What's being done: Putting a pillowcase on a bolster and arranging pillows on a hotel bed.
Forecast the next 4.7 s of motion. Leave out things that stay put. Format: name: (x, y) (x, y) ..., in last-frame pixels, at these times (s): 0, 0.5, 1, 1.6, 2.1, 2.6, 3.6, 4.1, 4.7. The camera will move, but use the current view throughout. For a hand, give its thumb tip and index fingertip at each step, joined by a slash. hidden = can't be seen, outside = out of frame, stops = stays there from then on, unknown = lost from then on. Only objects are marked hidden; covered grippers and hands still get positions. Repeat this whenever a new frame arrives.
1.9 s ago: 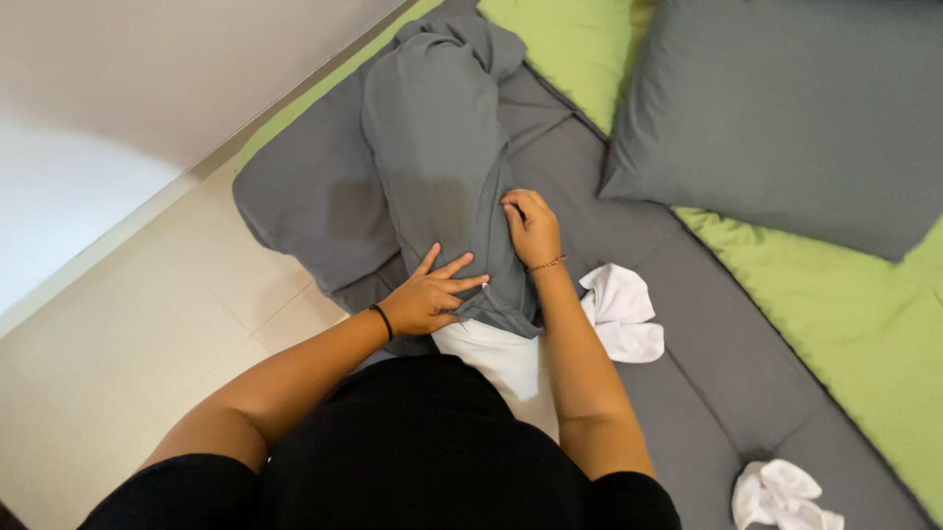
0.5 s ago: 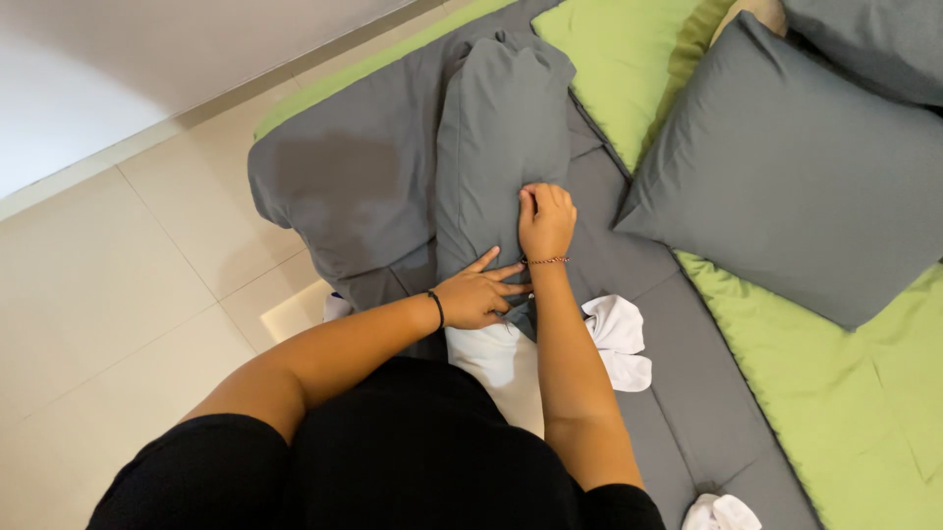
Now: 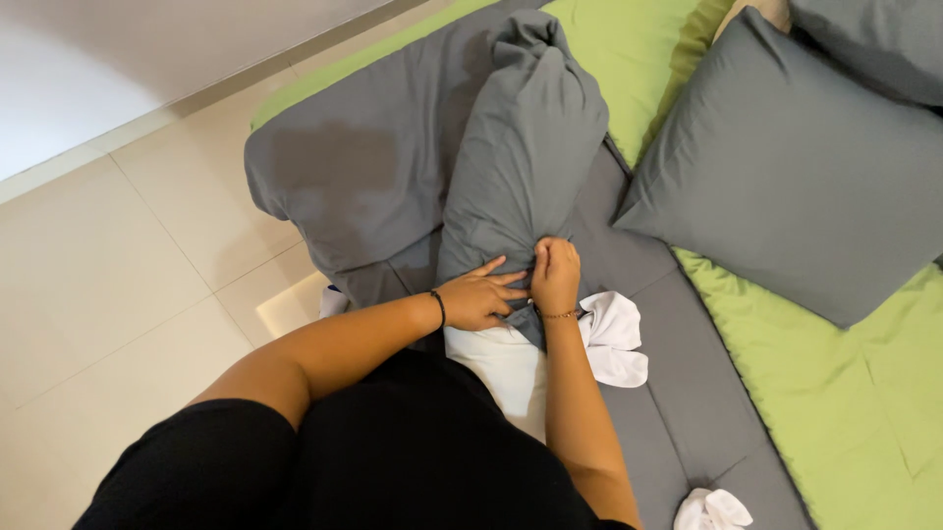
grey bolster pillowcase: (519, 169) (524, 150) (532, 152) (543, 150) (540, 151) (535, 155) (523, 180) (524, 190) (495, 194)
white bolster pillow: (504, 368) (498, 348) (551, 408) (555, 419) (548, 437) (564, 430) (547, 425) (518, 417) (579, 480)
left hand: (499, 325)/(499, 320) (493, 316)/(506, 303) (514, 113)/(519, 91) (507, 142)/(504, 139) (525, 165)/(521, 161) (544, 92)/(560, 83) (529, 96)/(545, 89) (503, 90)/(523, 82) (426, 84)/(440, 66)
right hand: (542, 246)/(541, 248) (515, 248)/(535, 211) (514, 248)/(542, 212) (498, 237)/(553, 214) (493, 244)/(542, 219) (533, 287)/(549, 256) (486, 324)/(494, 318) (579, 419)/(572, 413) (543, 355)/(548, 362)

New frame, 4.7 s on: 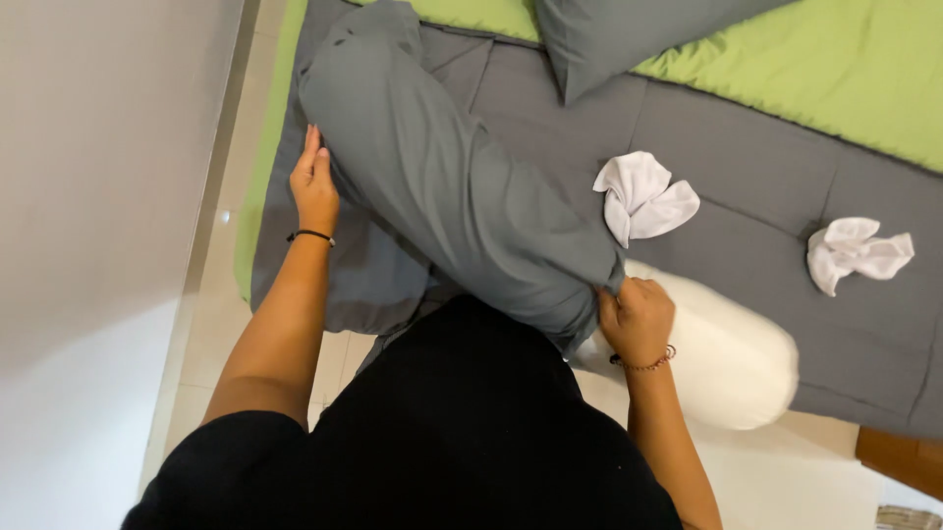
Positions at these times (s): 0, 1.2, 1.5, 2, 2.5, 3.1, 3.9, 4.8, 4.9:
grey bolster pillowcase: (454, 191) (469, 257) (482, 242) (432, 246) (397, 216) (427, 253) (479, 245) (471, 238) (468, 237)
white bolster pillow: (710, 350) (645, 348) (655, 346) (653, 301) (641, 309) (622, 336) (644, 325) (633, 325) (631, 325)
left hand: (323, 153)/(318, 128) (473, 276)/(465, 269) (547, 291)/(546, 288) (338, 208)/(320, 205) (219, 124)/(233, 123) (489, 296)/(464, 266) (507, 294)/(480, 268) (452, 256)/(448, 259) (465, 269)/(463, 274)
right hand: (603, 282)/(611, 284) (572, 297)/(568, 296) (597, 287)/(599, 287) (485, 316)/(466, 266) (479, 313)/(468, 255) (491, 240)/(474, 228) (542, 226)/(541, 226) (534, 227)/(535, 227) (532, 225)/(534, 225)

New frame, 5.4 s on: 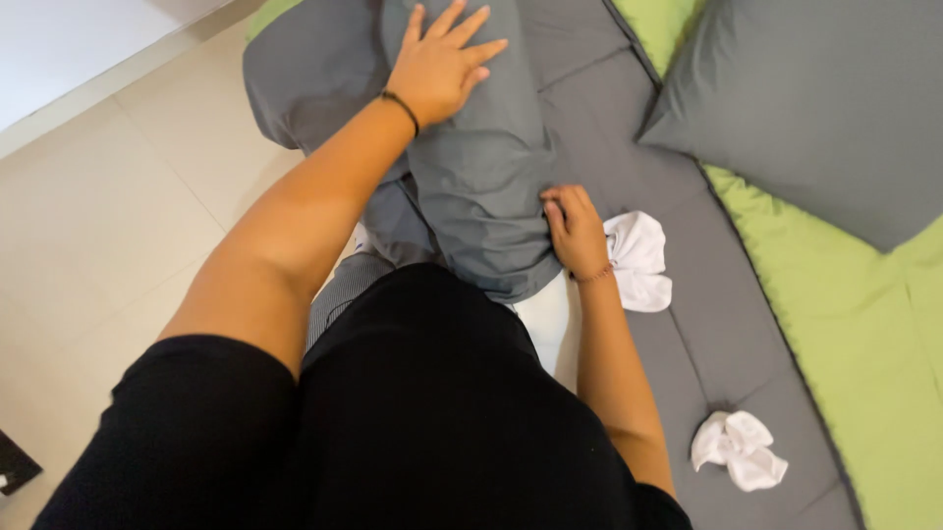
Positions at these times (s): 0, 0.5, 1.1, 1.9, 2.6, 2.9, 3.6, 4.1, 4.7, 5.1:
grey bolster pillowcase: (480, 140) (488, 176) (476, 184) (493, 116) (500, 126) (502, 92) (502, 103) (509, 99) (492, 113) (493, 116)
white bolster pillow: (551, 327) (606, 382) (554, 375) (519, 365) (488, 422) (499, 396) (495, 398) (500, 394) stops
left hand: (481, 75)/(499, 46) (472, 74)/(482, 53) (444, 92)/(458, 63) (430, 93)/(446, 75) (492, 135)/(524, 90) (456, 134)/(490, 96) (549, 31)/(580, 14) (572, 37)/(568, 40) (532, 148)/(545, 145) (538, 109)/(541, 107)
right hand: (549, 206)/(548, 197) (553, 358)/(547, 344) (583, 301)/(577, 296) (545, 242)/(552, 247) (555, 229)/(612, 221) (461, 156)/(514, 134) (456, 163)/(513, 143) (454, 164)/(510, 143) (445, 166)/(494, 149) (455, 159)/(498, 135)

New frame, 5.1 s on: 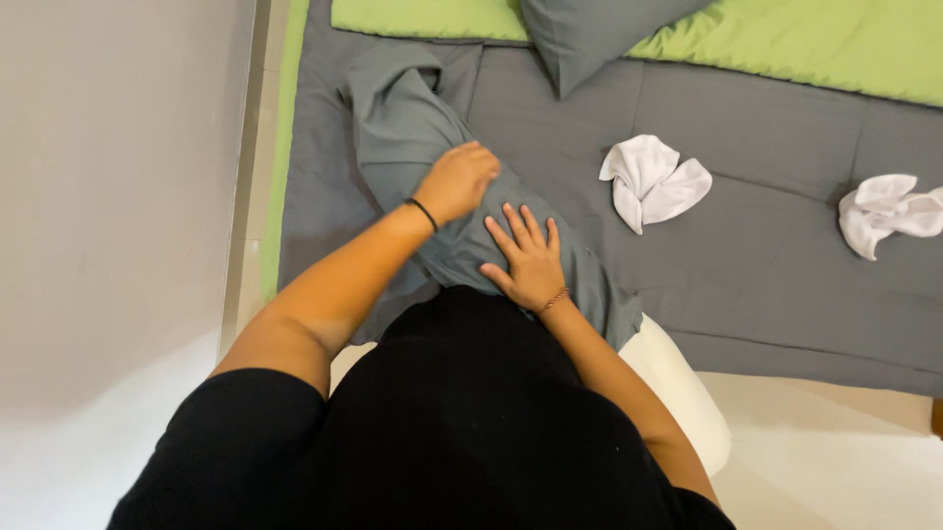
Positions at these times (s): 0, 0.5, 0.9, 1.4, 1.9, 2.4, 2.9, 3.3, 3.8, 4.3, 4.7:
grey bolster pillowcase: (471, 213) (475, 185) (484, 184) (476, 191) (484, 193) (509, 214) (514, 234) (511, 228) (554, 203) (528, 227) (518, 226)
white bolster pillow: (678, 390) (689, 387) (680, 382) (685, 386) (684, 396) (701, 418) (656, 407) (657, 378) (838, 357) (740, 349) (721, 333)
left hand: (493, 176)/(494, 172) (446, 197)/(435, 175) (469, 214)/(455, 194) (478, 244)/(472, 244) (451, 138)/(453, 96) (457, 134)/(460, 99) (452, 143)/(451, 107) (458, 233)/(405, 216) (493, 242)/(453, 220) (535, 269)/(510, 237) (490, 199)/(473, 196)
right hand: (479, 267)/(487, 221) (505, 168)/(506, 160) (547, 213)/(546, 211) (542, 205)/(544, 203) (582, 273)/(590, 271) (635, 356)/(632, 348) (646, 293)/(654, 284) (635, 270)/(621, 271) (653, 322)/(676, 311) (604, 302)/(608, 248) (565, 334)/(566, 277)

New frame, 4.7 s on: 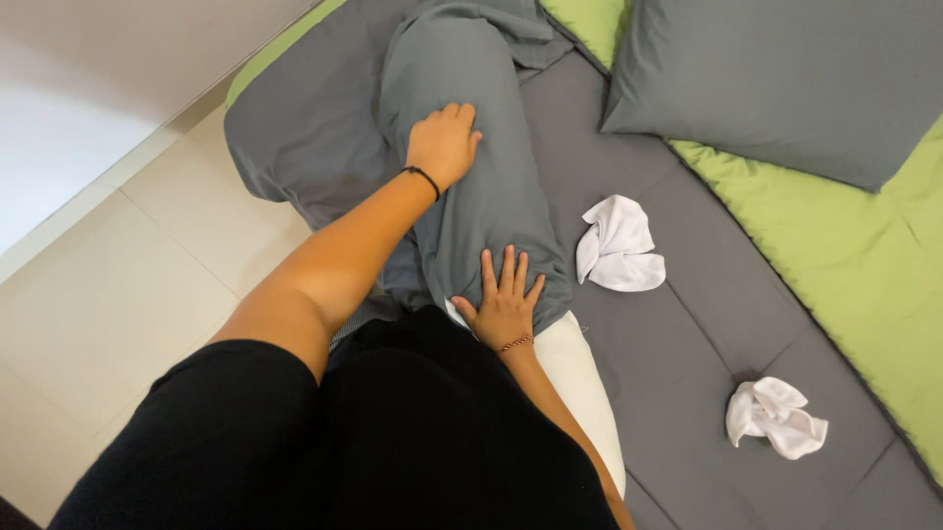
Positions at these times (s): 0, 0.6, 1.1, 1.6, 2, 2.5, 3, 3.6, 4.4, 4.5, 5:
grey bolster pillowcase: (483, 177) (474, 171) (475, 183) (457, 164) (477, 172) (478, 149) (486, 149) (493, 139) (479, 190) (477, 194) (493, 215)
white bolster pillow: (575, 383) (582, 378) (586, 374) (525, 353) (525, 356) (561, 403) (552, 400) (566, 399) (530, 366) (534, 370) (549, 389)
left hand: (478, 136)/(467, 122) (484, 259)/(491, 244) (471, 198)/(466, 193) (458, 195)/(451, 190) (466, 203)/(460, 199) (464, 125)/(463, 114) outside (458, 195)/(472, 153) (486, 148)/(491, 110) (480, 145)/(486, 113) (483, 147)/(489, 118)
right hand: (453, 300)/(489, 252) (451, 300)/(479, 258) (490, 274)/(499, 242) (498, 135)/(497, 130) (532, 204)/(532, 204) (460, 194)/(501, 152) (492, 192)/(530, 167) (529, 188)/(561, 162) (529, 271)/(528, 270) (541, 291)/(543, 293) (565, 345)/(573, 346)

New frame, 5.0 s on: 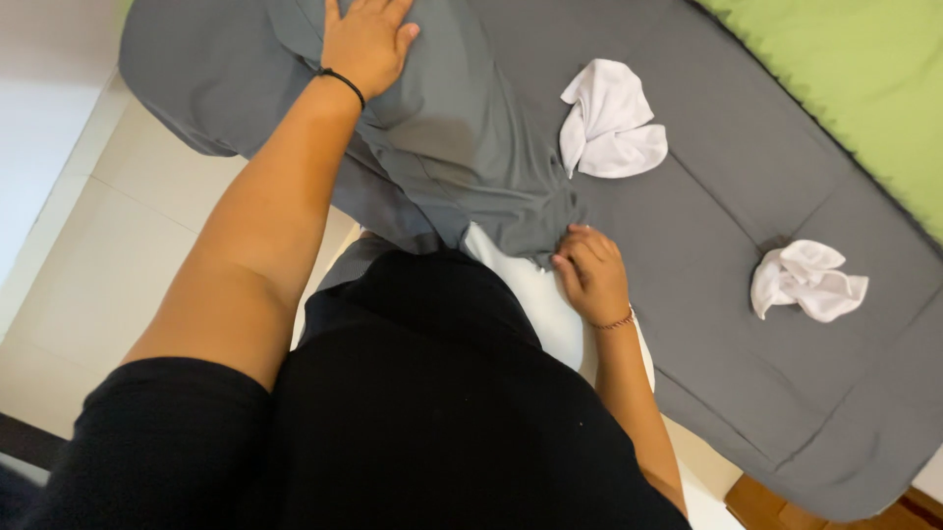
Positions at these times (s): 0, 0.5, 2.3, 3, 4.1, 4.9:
grey bolster pillowcase: (442, 118) (462, 133) (468, 67) (418, 38) (421, 69) (424, 76)
white bolster pillow: (542, 306) (559, 324) (608, 266) hidden hidden hidden
left hand: (414, 29)/outside (413, 36)/outside (444, 95)/(442, 93) (434, 116)/(432, 111) (362, 10)/outside (368, 32)/(363, 25)
right hand: (554, 256)/(562, 255) (599, 199)/(602, 197) (640, 379)/(632, 383) outside (431, 95)/(431, 23) (436, 98)/(443, 29)

